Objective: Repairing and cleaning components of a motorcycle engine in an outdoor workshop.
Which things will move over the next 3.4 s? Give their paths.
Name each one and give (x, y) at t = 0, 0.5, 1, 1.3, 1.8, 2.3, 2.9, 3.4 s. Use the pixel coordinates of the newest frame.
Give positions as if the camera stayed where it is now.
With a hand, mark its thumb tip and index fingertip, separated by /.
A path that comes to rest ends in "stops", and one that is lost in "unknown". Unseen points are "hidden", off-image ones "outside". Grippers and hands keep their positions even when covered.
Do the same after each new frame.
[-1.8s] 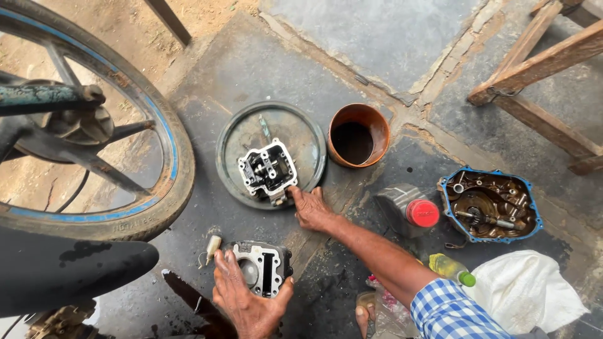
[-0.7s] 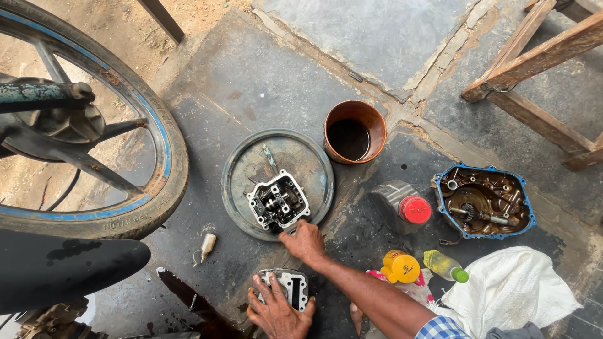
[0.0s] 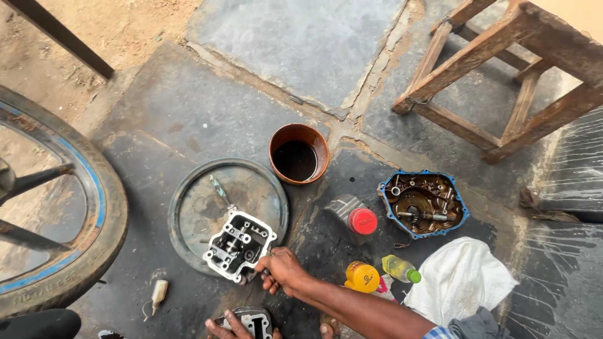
engine cylinder head: (239, 246) (350, 142) (367, 129) (370, 135) stops
engine cylinder block: (250, 326) (249, 320) (248, 315) (242, 320) outside outside outside (187, 334)
round blue-grey tray: (228, 217) (228, 217) (228, 217) (228, 217) (228, 217) (255, 257) stops
worn paintbrush: (223, 196) (223, 196) (223, 196) (223, 196) (223, 196) (223, 196) (257, 247) (326, 240)
right hand: (260, 264)/(269, 255) (388, 180)/(387, 182) (374, 146)/(376, 148) (373, 157)/(373, 157) (277, 277)/(266, 256) (273, 299)/(273, 286) (268, 262)/(273, 250) (316, 304)/(319, 295)

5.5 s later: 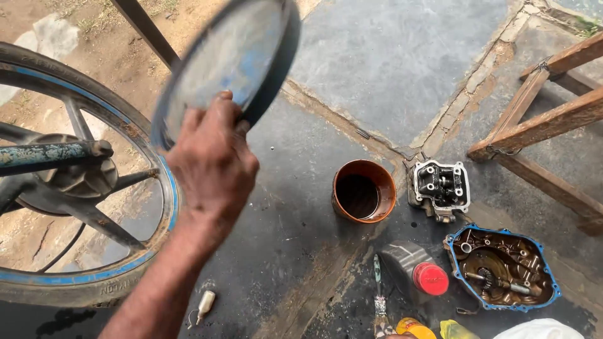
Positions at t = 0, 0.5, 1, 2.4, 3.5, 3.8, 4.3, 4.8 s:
engine cylinder block: outside outside outside outside (275, 324) (290, 305) stops
round blue-grey tray: (226, 75) (253, 166) (236, 183) (310, 278) (290, 323) stops
plastic bottle with green cap: (456, 331) (456, 331) (456, 331) (456, 331) (456, 331) (456, 331) (456, 331) outside
dark patterned rag: hidden hidden (371, 338) outside outside outside stops
left hand: (243, 123)/(236, 117) (269, 211)/(270, 206) (207, 242)/(209, 236) outside (299, 337)/(255, 296) (324, 322)/(281, 282) outside (306, 324)/(273, 301)

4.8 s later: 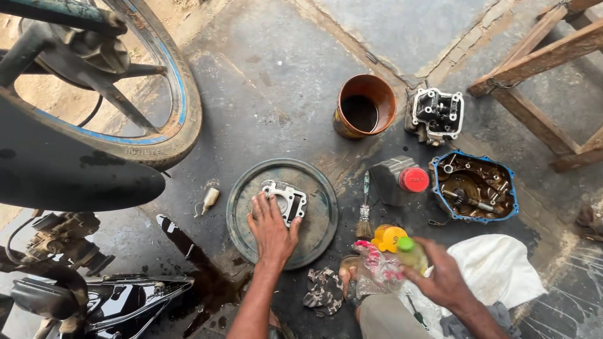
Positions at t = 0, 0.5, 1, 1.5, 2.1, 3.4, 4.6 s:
plastic bottle with green cap: (413, 258) (318, 249) (318, 252) (311, 252) (306, 248) (315, 275) (333, 250)
left hand: (297, 217)/(270, 196) (300, 216)/(289, 186) (310, 215)/(300, 185) (292, 213)/(263, 190) (293, 214)/(270, 192) (278, 221)/(268, 209) (317, 210)/(298, 182)
right hand: (404, 270)/(415, 240) (314, 238)/(311, 247) (313, 239)/(310, 249) (307, 238)/(303, 247) (300, 237)/(298, 246) (308, 262)/(305, 271) (328, 238)/(324, 247)

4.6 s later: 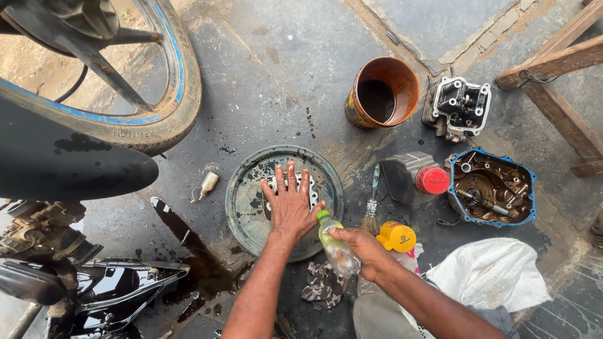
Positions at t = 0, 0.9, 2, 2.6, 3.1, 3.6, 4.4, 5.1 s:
plastic bottle with green cap: (337, 245) (331, 256) (335, 259) (312, 255) (316, 247) (334, 250) (336, 266) (309, 263)
left hand: (323, 201)/(304, 171) (207, 203)/(190, 192) (162, 186)/(160, 175) (277, 198)/(257, 178) (272, 177)/(266, 177) (312, 197)/(293, 172) (316, 220)/(317, 196) (264, 207)/(263, 204)
right hand: (333, 232)/(328, 241) (326, 245)/(323, 251) (328, 247)/(325, 253) (305, 243)/(301, 251) (310, 233)/(305, 242) (330, 236)/(325, 246) (331, 251)/(326, 259) (303, 247)/(301, 255)

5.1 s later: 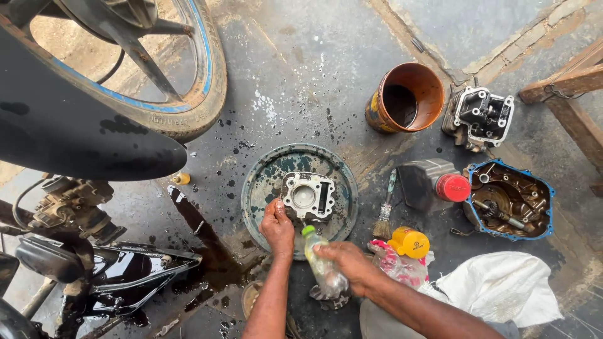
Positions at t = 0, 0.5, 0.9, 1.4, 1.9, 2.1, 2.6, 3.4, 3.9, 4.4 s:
worn paintbrush: (387, 205) (387, 205) (387, 205) (387, 205) (387, 205) (387, 205) (379, 207) (335, 227) (309, 240) (311, 233)
plastic bottle with green cap: (323, 263) (319, 252) (325, 260) (331, 254) (302, 273) (293, 273) (309, 278) (310, 282) (302, 288) (302, 285)
left hand: (281, 203)/(278, 200) (280, 185)/(281, 201) (300, 194)/(277, 174) (306, 231)/(301, 231) (310, 277)/(299, 251) (305, 281)/(288, 253) (322, 280)/(308, 255) (315, 275)/(313, 270) (308, 278)/(308, 277) (309, 276)/(308, 275)
right hand: (318, 246)/(314, 254) (313, 237)/(309, 246) (321, 247)/(316, 254) (329, 244)/(324, 246) (329, 296)/(319, 279) (357, 244)/(357, 233) (363, 219)/(369, 219) (317, 240)/(318, 229) (301, 246)/(302, 240) (301, 242)/(299, 232)

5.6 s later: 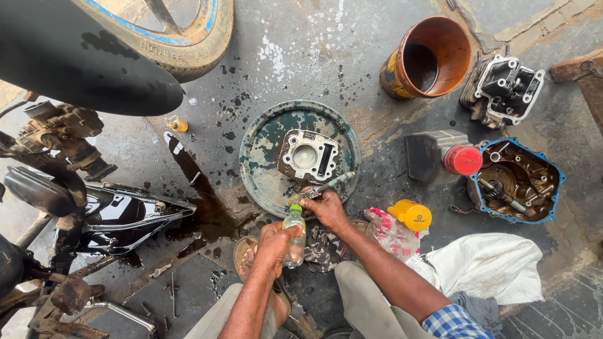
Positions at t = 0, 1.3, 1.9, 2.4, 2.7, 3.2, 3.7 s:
worn paintbrush: (320, 189) (338, 187) (318, 178) (323, 150) (303, 148) (288, 156) (287, 170)
plastic bottle with green cap: (294, 236) (287, 210) (286, 162) (287, 161) (281, 167) stops
left hand: (299, 226)/(299, 230) (300, 217)/(276, 193) (305, 171)/(275, 150) (304, 171)/(275, 149) (298, 176)/(276, 160) (298, 176)/(266, 158) (297, 176)/(264, 158)
right hand: (302, 201)/(302, 192) (328, 188)/(328, 171) (332, 163)/(316, 150) (330, 148)/(323, 133) (305, 147)/(305, 140) (302, 145)/(293, 138) (302, 157)/(297, 155)

